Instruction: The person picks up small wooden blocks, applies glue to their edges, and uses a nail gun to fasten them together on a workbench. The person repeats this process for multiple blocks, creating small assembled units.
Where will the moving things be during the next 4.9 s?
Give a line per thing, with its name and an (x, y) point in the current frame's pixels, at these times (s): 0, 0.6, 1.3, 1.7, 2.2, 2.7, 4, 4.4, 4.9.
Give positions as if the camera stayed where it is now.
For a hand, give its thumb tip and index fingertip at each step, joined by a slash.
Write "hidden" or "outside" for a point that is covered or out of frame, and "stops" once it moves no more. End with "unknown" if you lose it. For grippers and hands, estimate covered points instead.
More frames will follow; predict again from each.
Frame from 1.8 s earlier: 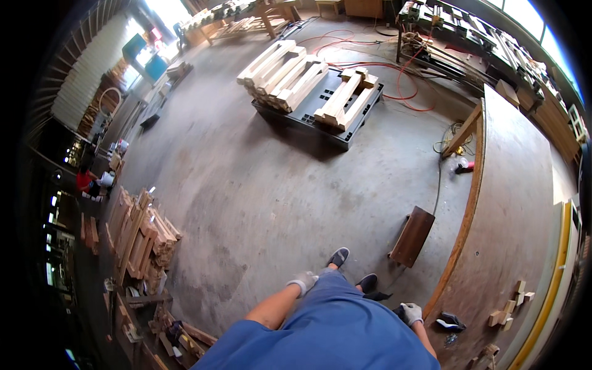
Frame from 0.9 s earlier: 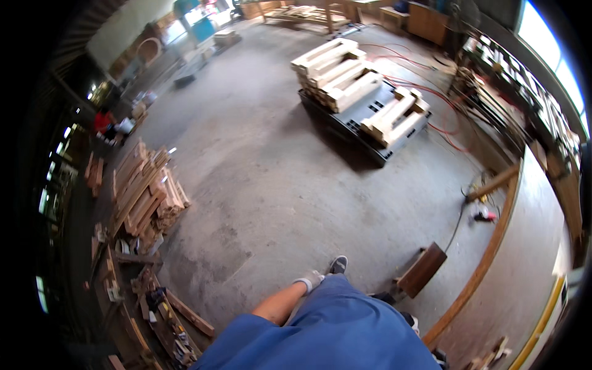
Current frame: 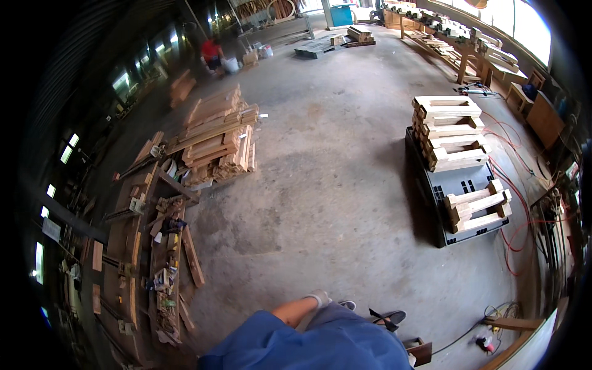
wooden leg with block ends: (479, 205) (479, 205) (479, 205) (479, 205) (479, 205) (479, 205) (490, 205) (461, 250) (450, 285)
left hand: (331, 302)/(324, 300) (373, 296)/(367, 296) (404, 261)/(396, 262) (402, 254)/(396, 251) (414, 254)/(408, 252) (439, 233)/(434, 225) (482, 203)/(478, 204) (473, 216)/(460, 218) (477, 233)/(469, 240)
right hand: (403, 347)/(401, 350) (432, 344)/(427, 346) (436, 326)/(431, 330) (435, 327)/(431, 331) (417, 312)/(418, 317) (407, 301)/(417, 312) (416, 289)/(422, 303) (458, 258)/(445, 251) (452, 291)/(443, 295)

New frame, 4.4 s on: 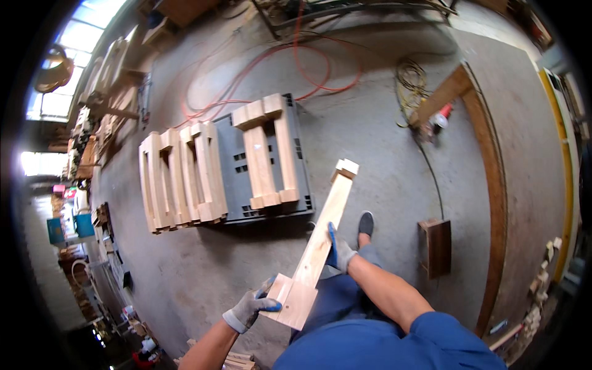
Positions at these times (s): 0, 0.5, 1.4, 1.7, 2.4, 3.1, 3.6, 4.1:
wooden leg with block ends: (319, 245) (360, 258) (437, 291) (454, 271) (482, 275) (481, 264) (468, 259) (470, 258)
left hand: (278, 305)/(279, 283) (300, 310)/(309, 282) (441, 337)/(478, 315) (469, 317)/(501, 290) (488, 300)/(506, 262) (487, 285)/(480, 278) (473, 281)/(467, 278) (482, 286)/(473, 267)
right hand: (329, 229)/(318, 240) (370, 246)/(372, 244) (438, 290)/(439, 274) (464, 284)/(455, 276) (452, 319)/(445, 320) (496, 295)/(503, 280) (498, 288)/(500, 275) (510, 340)/(513, 329)

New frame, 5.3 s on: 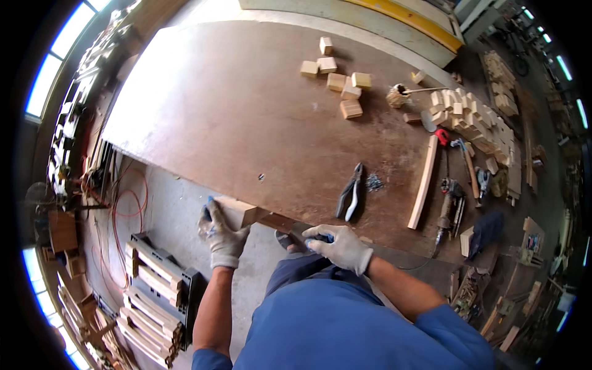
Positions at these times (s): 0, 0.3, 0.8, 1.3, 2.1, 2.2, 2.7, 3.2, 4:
long narrow wooden strip: (424, 181) (424, 181) (423, 181) (389, 175) (272, 216) (268, 215) (265, 210) (328, 224) (264, 209)
left hand: (246, 227)/(209, 201) (242, 227)/(208, 199) (242, 226)/(206, 198) (251, 222)/(211, 198) (261, 222)/(215, 201) stops
right hand: (311, 245)/(306, 237) (344, 228)/(344, 223) (418, 178)/(430, 172) (389, 160)/(386, 157) (259, 202)/(252, 190) (257, 202)/(251, 190) (251, 199)/(246, 187) (315, 212)/(309, 197) (252, 198)/(252, 184)

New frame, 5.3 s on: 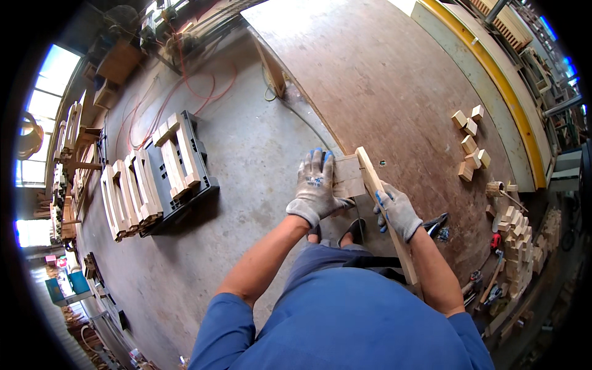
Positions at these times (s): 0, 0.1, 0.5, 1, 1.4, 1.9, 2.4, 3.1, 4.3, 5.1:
long narrow wooden strip: (389, 219) (387, 215) (384, 206) (384, 199) (402, 234) (385, 197) (383, 193) (450, 266) (461, 253) (461, 253)
left hand: (345, 200)/(327, 151) (349, 201)/(332, 153) (353, 201)/(334, 156) (354, 199)/(334, 156) (357, 201)/(333, 157) (353, 198)/(334, 157) (356, 200)/(333, 157) (353, 198)/(329, 153) (340, 186)/(371, 177) unknown
right hand: (379, 192)/(374, 183) (376, 190)/(372, 180) (372, 183)/(371, 174) (372, 179)/(372, 169) (393, 223)/(394, 213) (373, 181)/(373, 174) (371, 184)/(376, 175) (450, 245)/(451, 245) (425, 255)/(441, 246) (419, 257)/(435, 249)

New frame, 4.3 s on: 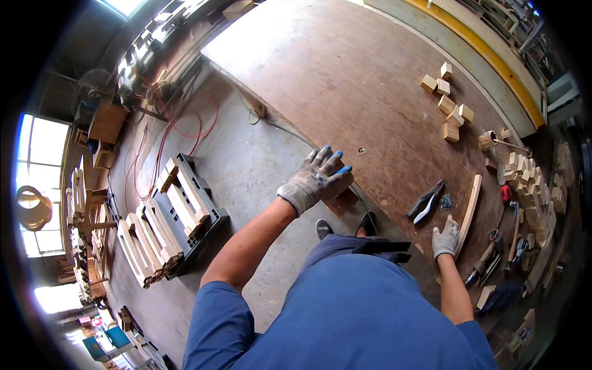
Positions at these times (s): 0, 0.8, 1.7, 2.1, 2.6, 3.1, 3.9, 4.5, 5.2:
small wooden block: (450, 133) (450, 133) (450, 133) (443, 133) (462, 159) (397, 200) (387, 207) (403, 207) (401, 196)
crusty glue cup: (487, 141) (487, 141) (487, 141) (487, 141) (487, 141) (484, 140) (420, 172) stops
thin glue applicator stick: (510, 144) (510, 144) (510, 144) (510, 144) (510, 144) (510, 144) (452, 170) (451, 164) (459, 166)
right hand: (437, 229)/(451, 215) (431, 233)/(446, 221) (446, 155)/(460, 150) (429, 141)/(443, 136) (447, 160)/(453, 160) (478, 139)/(481, 137) (405, 176)/(416, 169) (429, 161)/(427, 163) (436, 170)/(435, 166)

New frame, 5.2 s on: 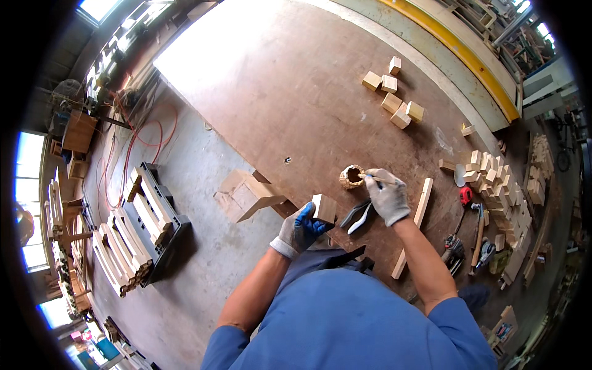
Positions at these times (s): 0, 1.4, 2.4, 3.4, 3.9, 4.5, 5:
small wooden block: (324, 209) (329, 195) (336, 191) (336, 191) (335, 191) (333, 192) (329, 190)
thin glue applicator stick: (381, 179) (396, 177) (388, 190) (389, 191) (379, 206) (380, 203) (384, 206)
left hand: (310, 203)/(325, 203) (313, 188)/(332, 188) (320, 184)/(338, 184) unknown
right hand: (370, 178)/(370, 174) (404, 173)/(398, 172) (407, 184)/(397, 182) (398, 188)/(391, 183) (385, 205)/(377, 202) (387, 204)/(380, 200) (390, 207)/(384, 204)

